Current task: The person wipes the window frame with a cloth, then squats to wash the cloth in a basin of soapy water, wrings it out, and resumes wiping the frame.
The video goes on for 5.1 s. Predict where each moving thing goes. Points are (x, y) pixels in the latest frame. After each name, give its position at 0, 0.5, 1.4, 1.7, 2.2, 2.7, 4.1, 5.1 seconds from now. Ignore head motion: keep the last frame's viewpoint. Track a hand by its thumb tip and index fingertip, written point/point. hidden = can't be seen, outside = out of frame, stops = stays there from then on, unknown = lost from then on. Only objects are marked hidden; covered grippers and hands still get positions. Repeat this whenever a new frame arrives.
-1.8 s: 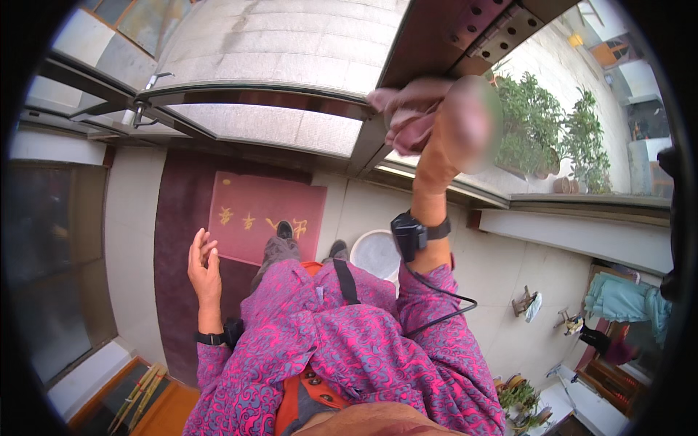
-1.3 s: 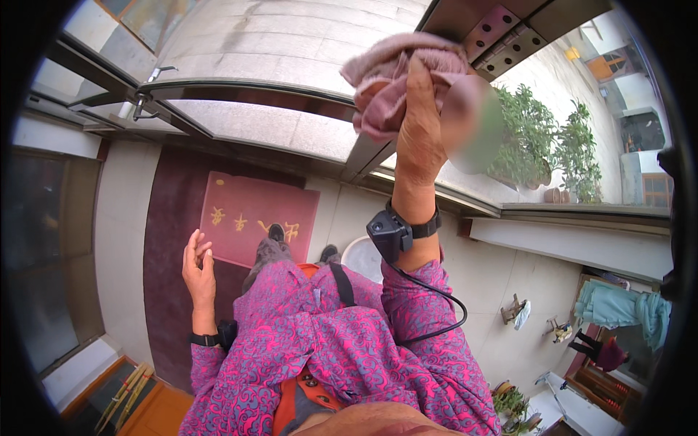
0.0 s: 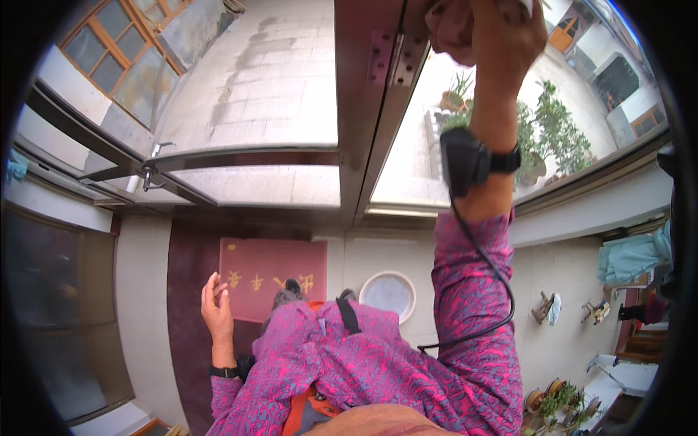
pink cloth: (456, 27) (393, 167) (369, 227) (395, 275) (368, 310) (308, 282) (338, 309) (358, 322)
left hand: (224, 294)/(215, 274) (221, 295)/(216, 277) (233, 310)/(227, 293) (240, 303)/(237, 285) (250, 311)/(251, 297) (317, 316)/(304, 269) (339, 317)/(335, 297) (358, 331)/(354, 311)
right hand: outside (385, 165)/(400, 147) (373, 224)/(385, 213) (392, 269)/(405, 259) (369, 305)/(383, 298) (307, 291)/(315, 279) (397, 321)/(395, 318) (429, 379)/(428, 376)

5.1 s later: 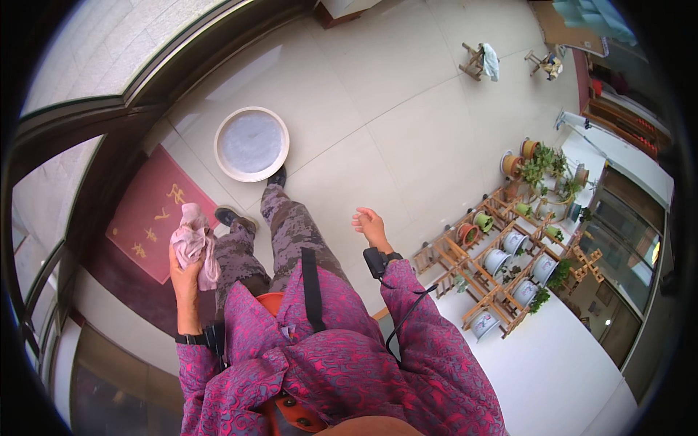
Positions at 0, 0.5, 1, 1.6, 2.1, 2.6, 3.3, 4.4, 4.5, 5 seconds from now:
pink cloth: (194, 242) (200, 284) (215, 282) (342, 194) (389, 106) (452, 91) (461, 111) (475, 142) (468, 154) (474, 137)
wooden folding stool with blue seat: (476, 62) (476, 62) (476, 62) (476, 62) (476, 62) (476, 62) (472, 59) (442, 60) (444, 56) (437, 60)
light blue towel: (491, 62) (491, 62) (491, 62) (491, 62) (491, 62) (491, 62) (485, 59) (448, 55) (449, 52) (443, 57)
left hand: (201, 255)/(183, 232) (205, 292)/(188, 277) (219, 288)/(204, 274) (346, 202)/(328, 184) (395, 111)/(377, 95) (459, 95)/(443, 86) (473, 117)/(451, 108) (487, 149)/(463, 139) (480, 156)/(455, 152) (485, 136)/(457, 140)
right hand: (359, 216)/(357, 211) (358, 226)/(354, 221) (370, 220)/(369, 215) (447, 177)/(445, 172) (467, 128)/(464, 125) (479, 97)/(477, 97) (472, 70)/(472, 71) (469, 60)/(465, 49) (471, 57)/(466, 45) (458, 52)/(446, 39)

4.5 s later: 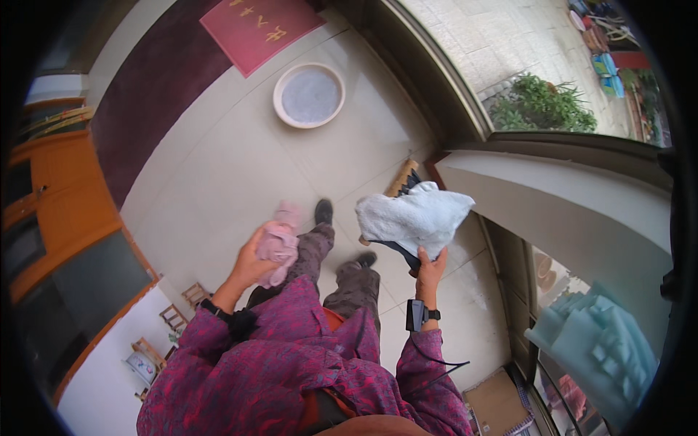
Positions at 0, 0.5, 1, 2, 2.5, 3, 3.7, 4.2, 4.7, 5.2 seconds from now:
pink cloth: (278, 244) (299, 236) (333, 228) (322, 224) (321, 225) (350, 246) (354, 280) (340, 279) (316, 288) (311, 271)
wooden folding stool with blue seat: (407, 205) (395, 193) (388, 189) (389, 162) stops
light blue towel: (416, 218) (405, 202) (379, 198) (402, 165) (397, 171) (377, 183) (340, 220) (305, 240) (305, 238) (294, 242)
left hand: (280, 263)/(276, 223) (305, 253)/(288, 212) (334, 244)/(327, 213) (328, 237)/(317, 215) (328, 238)/(317, 214) (352, 263)/(345, 221) (363, 289)/(339, 249) (297, 272)/(320, 255) (302, 261)/(305, 255) (275, 260)/(280, 250)
right hand: (422, 248)/(434, 240) (420, 227)/(431, 210) (401, 206)/(402, 189) (415, 164)/(422, 149) (391, 178)/(401, 161) (386, 187)/(388, 178) (345, 251)/(347, 218) (338, 286)/(332, 234) (321, 295)/(305, 253) (302, 279)/(306, 240)

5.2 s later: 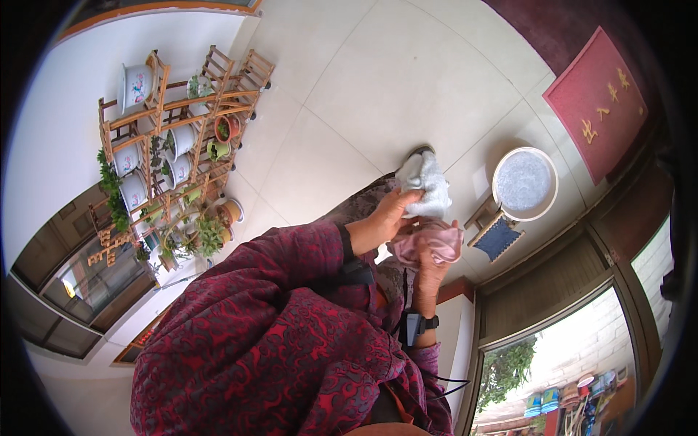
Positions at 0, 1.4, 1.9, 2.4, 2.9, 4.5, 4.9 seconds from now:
pink cloth: (428, 242) (457, 253) (478, 280) (498, 307) (488, 292) (526, 223) (508, 180)
wooden folding stool with blue seat: (494, 237) (494, 237) (494, 237) (494, 237) (477, 227) (442, 195) (442, 195)
light blue towel: (423, 184) (270, 61) (286, 70) (286, 70) hidden hidden hidden
left hand: (420, 190)/(425, 186) (311, 145)/(292, 119) (429, 220)/(438, 205) (480, 241)/(487, 235) (475, 238)/(480, 233) (517, 226)/(521, 216) (513, 176)/(519, 175)
right hand: (418, 238)/(454, 222) (459, 255)/(465, 248) (479, 284)/(483, 277) (503, 313)/(503, 307) (493, 307)/(490, 303) (536, 227)/(536, 222) (517, 194)/(513, 188)

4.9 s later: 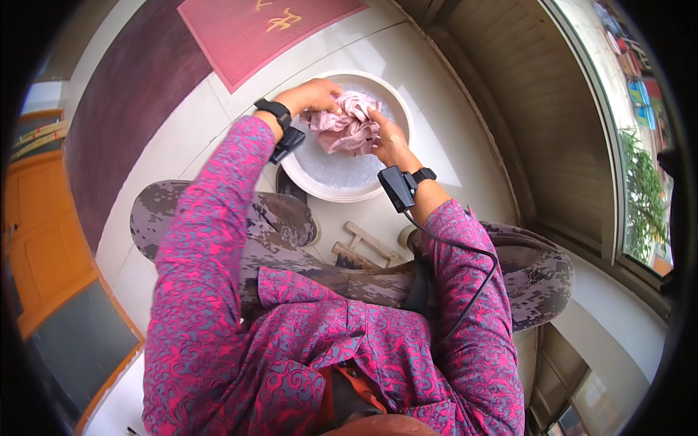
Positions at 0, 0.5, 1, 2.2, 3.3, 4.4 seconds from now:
pink cloth: (345, 123) (341, 130) (347, 131) (358, 129) (356, 135) (362, 122)
left hand: (337, 114)/(340, 102) (325, 146)/(344, 125) (351, 115)/(349, 116) (366, 121)/(357, 123) (369, 122)/(365, 121) (359, 115)/(359, 120)
right hand: (369, 108)/(363, 115) (356, 132)/(356, 132) (367, 114)/(352, 125) (363, 113)/(348, 121) (368, 115)/(349, 124) (360, 120)/(356, 114)

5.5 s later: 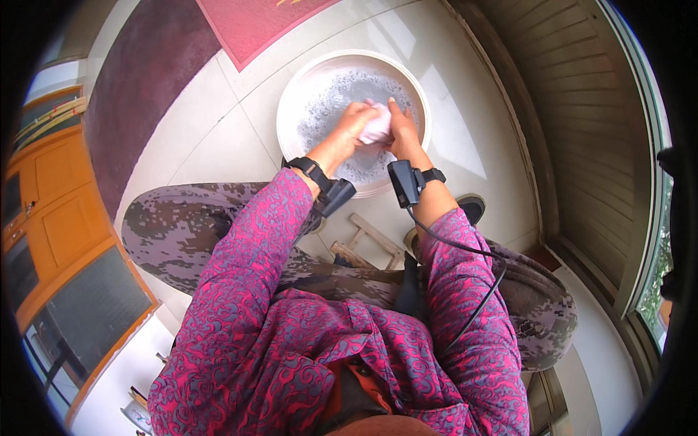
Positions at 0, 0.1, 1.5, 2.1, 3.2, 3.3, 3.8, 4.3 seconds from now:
pink cloth: (375, 123) (384, 127) (354, 121) (378, 127) (359, 133) (359, 132) (345, 98) (340, 92)
left hand: (380, 109)/(375, 105) (389, 113)/(380, 109) (326, 102)/(330, 105) (380, 110)/(379, 111) (347, 150)/(351, 138) (346, 143)/(347, 132) (325, 105)/(339, 88) (302, 114)/(307, 90)
right hand: (393, 101)/(398, 109) (390, 101)/(384, 105) (374, 112)/(369, 108) (381, 112)/(376, 106) (381, 105)/(386, 93) (382, 104)/(386, 92) (340, 136)/(362, 82) (363, 91)/(361, 80)

